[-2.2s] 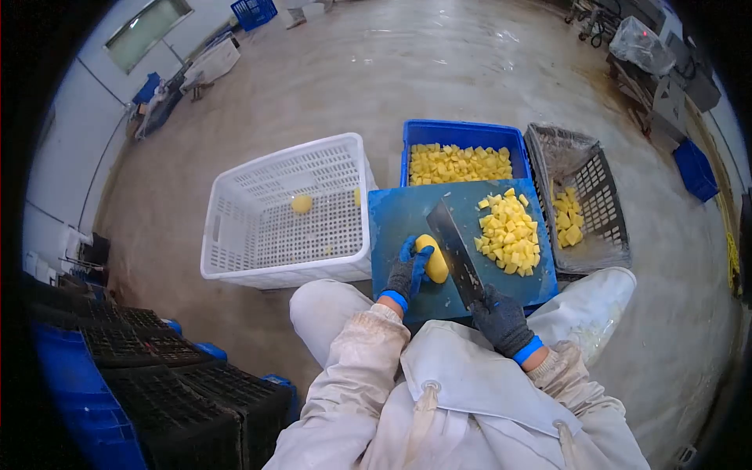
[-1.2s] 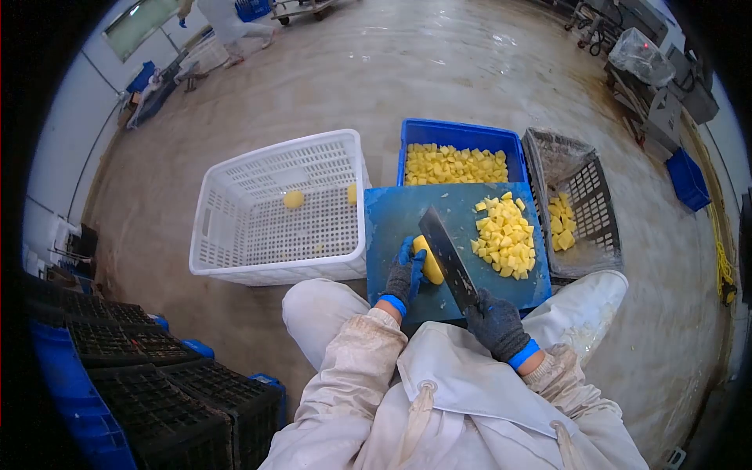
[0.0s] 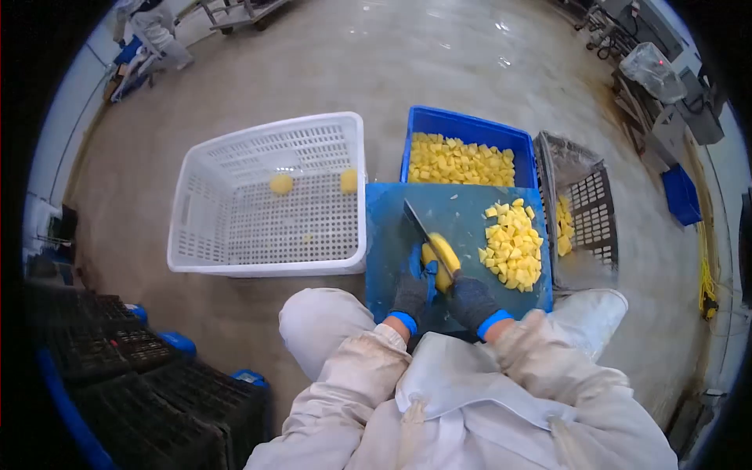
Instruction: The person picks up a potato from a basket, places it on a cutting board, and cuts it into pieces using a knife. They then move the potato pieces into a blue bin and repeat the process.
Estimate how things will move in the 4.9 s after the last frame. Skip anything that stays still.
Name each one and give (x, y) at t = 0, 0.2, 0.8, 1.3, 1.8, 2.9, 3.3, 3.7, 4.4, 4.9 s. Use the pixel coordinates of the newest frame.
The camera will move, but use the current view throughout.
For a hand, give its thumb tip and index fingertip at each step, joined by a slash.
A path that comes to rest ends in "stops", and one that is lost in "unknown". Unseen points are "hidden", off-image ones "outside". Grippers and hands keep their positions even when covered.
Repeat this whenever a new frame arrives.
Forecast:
steel cleaver: (430, 240) (427, 240) (440, 276) (488, 271) (480, 275) (461, 275) (478, 292) (452, 304) (465, 289) (552, 273)
long peeled potato: (439, 260) (431, 265) (406, 280) (407, 275) (411, 272) (405, 266) (403, 276) (403, 281) (407, 278) (415, 267)
potato half with dark spot: (445, 250) (448, 219) stops
left hand: (433, 261)/(417, 244) (437, 261)/(421, 243) (408, 288)/(400, 269) (406, 289)/(412, 263) (415, 276)/(407, 257) (395, 276)/(387, 254) (403, 287)/(390, 268) (414, 299)/(392, 279) (418, 306)/(385, 276) (508, 245)/(486, 206)
right hand: (451, 297)/(456, 292) (448, 291)/(453, 288) (459, 327)/(462, 317) (493, 324)/(495, 321) (493, 328)/(494, 323) (487, 324)/(489, 317) (500, 337)/(503, 332) (483, 344)/(486, 341) (492, 334)/(494, 328) (539, 311)/(538, 307)

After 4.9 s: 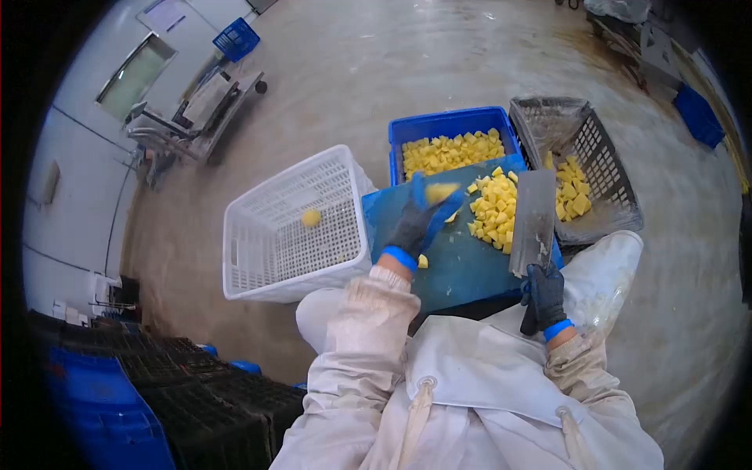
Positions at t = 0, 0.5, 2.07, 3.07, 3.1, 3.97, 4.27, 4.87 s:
steel cleaver: (533, 223) (525, 219) (496, 228) (466, 244) (465, 247) (448, 264) (448, 264) (435, 272)
long peeled potato: (422, 261) (422, 261) (422, 261) (420, 263) (419, 265) (413, 270) (410, 277) (410, 268)
potato half with dark spot: (440, 208) (444, 211) (518, 118) (561, 165) stops
left hand: (453, 204)/(428, 179) (439, 197)/(440, 182) (465, 109)/(462, 88) (407, 270)/(405, 250) (406, 271)/(404, 251) (402, 276)/(398, 264) (397, 278)/(395, 261) (407, 281)/(396, 269)
right hand: (530, 265)/(531, 262) (523, 266)/(522, 269) (507, 275)/(508, 272) (489, 292)/(491, 290) (488, 293)/(491, 291) (477, 300)/(487, 300) (478, 302)/(488, 300) (469, 306)/(476, 300)

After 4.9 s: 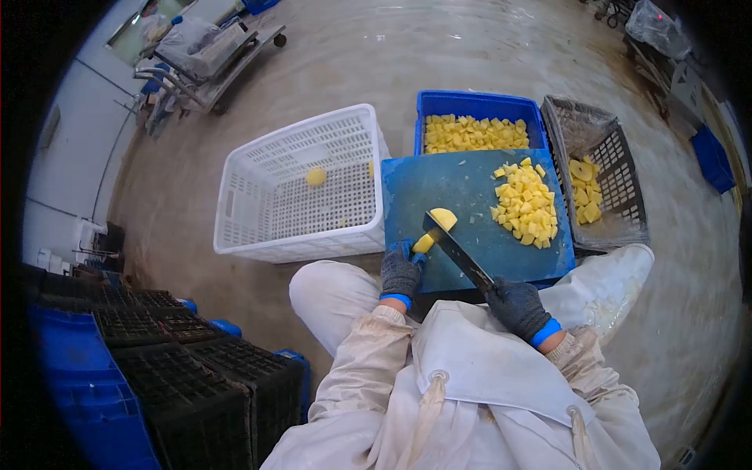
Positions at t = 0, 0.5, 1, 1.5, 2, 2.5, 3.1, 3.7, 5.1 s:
steel cleaver: (457, 251) (454, 253) (444, 263) (514, 228) (541, 222) (526, 226) (475, 238) (477, 242) (463, 252)
long peeled potato: (424, 243) (424, 243) (425, 241) (444, 219) (444, 219) (441, 232) (431, 234) (449, 232) (451, 232)
left hand: (420, 256)/(411, 242) (419, 253)/(412, 244) (419, 253)/(412, 245) (439, 242)/(427, 224) (471, 163)/(455, 145) (440, 225)/(438, 214) (426, 239)/(422, 220) (448, 243)/(434, 226) (444, 245)/(435, 232)
right hand: (488, 292)/(495, 286) (482, 294)/(488, 293) (476, 303)/(483, 300) (527, 281)/(525, 279) (543, 272)/(539, 270) (535, 276)/(530, 275) (499, 281)/(505, 281) (500, 283)/(505, 279) (489, 298)/(494, 294)

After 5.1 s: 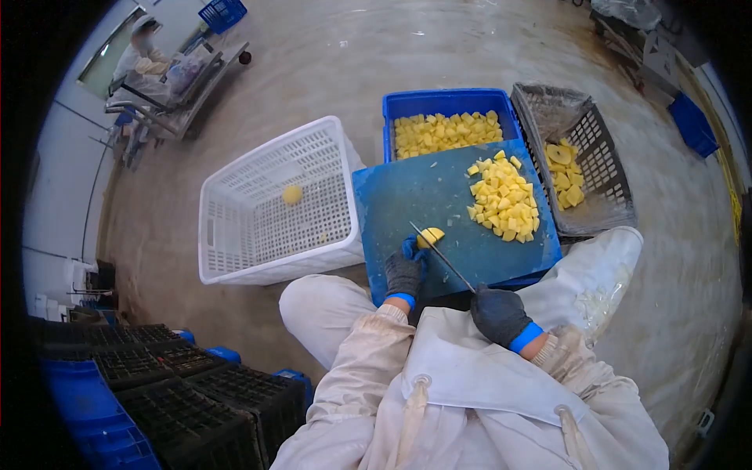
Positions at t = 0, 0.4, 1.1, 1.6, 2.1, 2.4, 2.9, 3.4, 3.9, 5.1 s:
steel cleaver: (443, 257) (483, 232) (502, 216) (501, 217) (492, 220) (472, 230) (443, 220) (454, 226) (447, 225) (440, 234)
long peeled potato: (429, 237) (430, 239) (415, 214) (407, 194) hidden hidden hidden hidden hidden hidden
blocky peeled potato: hidden hidden hidden hidden hidden hidden (349, 176) (349, 176) (316, 179) (419, 234)
left hand: (423, 252)/(413, 239) (431, 251)/(417, 227) (398, 204)/(417, 193) (389, 176)/(405, 173) (333, 153)/(353, 151) (268, 190)/(284, 181) (275, 206)/(279, 205) (336, 181)/(327, 175) (323, 177)/(315, 177) (418, 233)/(409, 225)
right hand: (475, 301)/(479, 296) (502, 285)/(503, 279) (517, 267)/(513, 261) (515, 268)/(511, 261) (510, 271)/(508, 265) (496, 275)/(498, 272) (470, 254)/(473, 251) (465, 247)/(466, 240) (471, 254)/(474, 249) (458, 281)/(466, 277)

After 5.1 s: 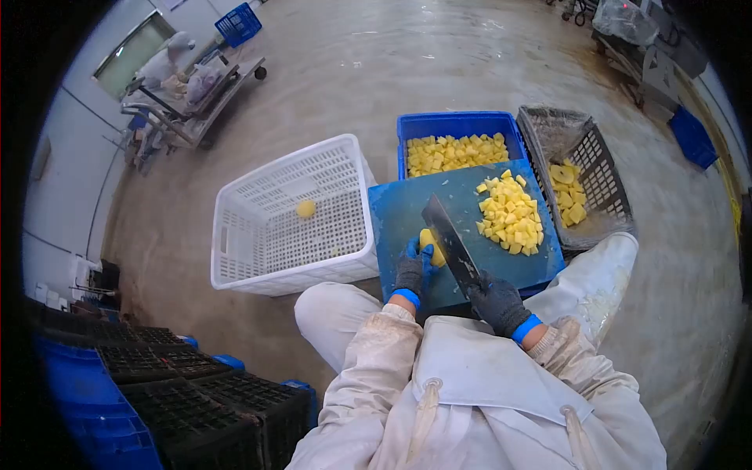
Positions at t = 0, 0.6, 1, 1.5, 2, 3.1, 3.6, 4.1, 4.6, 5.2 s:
steel cleaver: (452, 244) (450, 246) (447, 242) (439, 233) (411, 239) (477, 247) (510, 245) (511, 258) (509, 253) (460, 238)
blocky peeled potato: (431, 247) (431, 248) (431, 247) (429, 245) (415, 256) (399, 257) (422, 231) (427, 206) (596, 149) hidden
left hand: (431, 246)/(422, 239) (429, 248)/(416, 234) (429, 249)/(418, 232) (430, 248)/(417, 231) (415, 258)/(405, 244) (398, 260)/(394, 253) (460, 241)/(424, 216) (431, 212)/(423, 194) (515, 136)/(500, 100) (269, 232)/(268, 229)
right hand: (469, 287)/(476, 285) (470, 287)/(475, 288) (466, 284)/(474, 286) (454, 273)/(463, 274) (430, 285)/(436, 280) (494, 294)/(497, 291) (516, 289)/(515, 290) (519, 297)/(518, 297) (520, 294)/(519, 297) (477, 277)/(479, 273)

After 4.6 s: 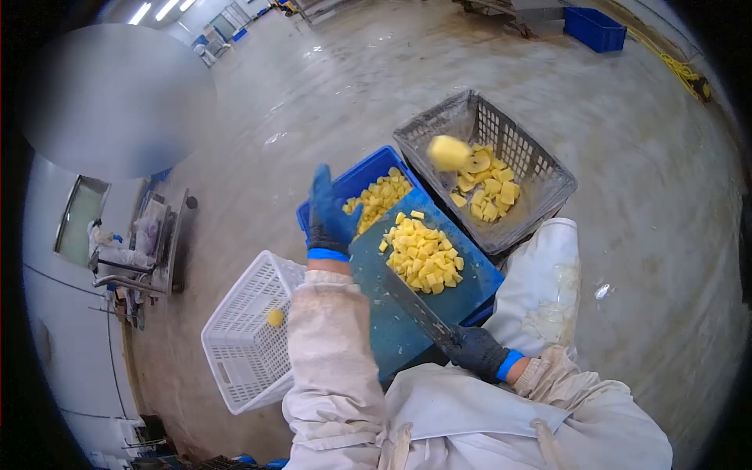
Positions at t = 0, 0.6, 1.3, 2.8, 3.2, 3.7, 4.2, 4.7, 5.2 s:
steel cleaver: (417, 308) (373, 311) (400, 301) (395, 323) (366, 341) (365, 345) (366, 335) (357, 325) (335, 338)
round peeled potato: (275, 317) (275, 317) (275, 312) (361, 340) (360, 342) (363, 336) (365, 331) (359, 330) (343, 352)
left hand: (357, 204)/(327, 178) (248, 357)/(248, 354) (282, 310)/(269, 311) (357, 337)/(347, 323) (351, 339)/(344, 326) (356, 334)/(347, 325) (362, 330)/(349, 321) (357, 329)/(348, 321) (351, 348)/(337, 338)
right hand: (443, 342)/(449, 341) (398, 342)/(402, 335) (407, 331)/(410, 322) (424, 360)/(428, 353) (405, 372)/(413, 363) (405, 375)/(412, 365) (404, 366)/(411, 354) (390, 358)/(397, 344) (370, 363)/(377, 354)

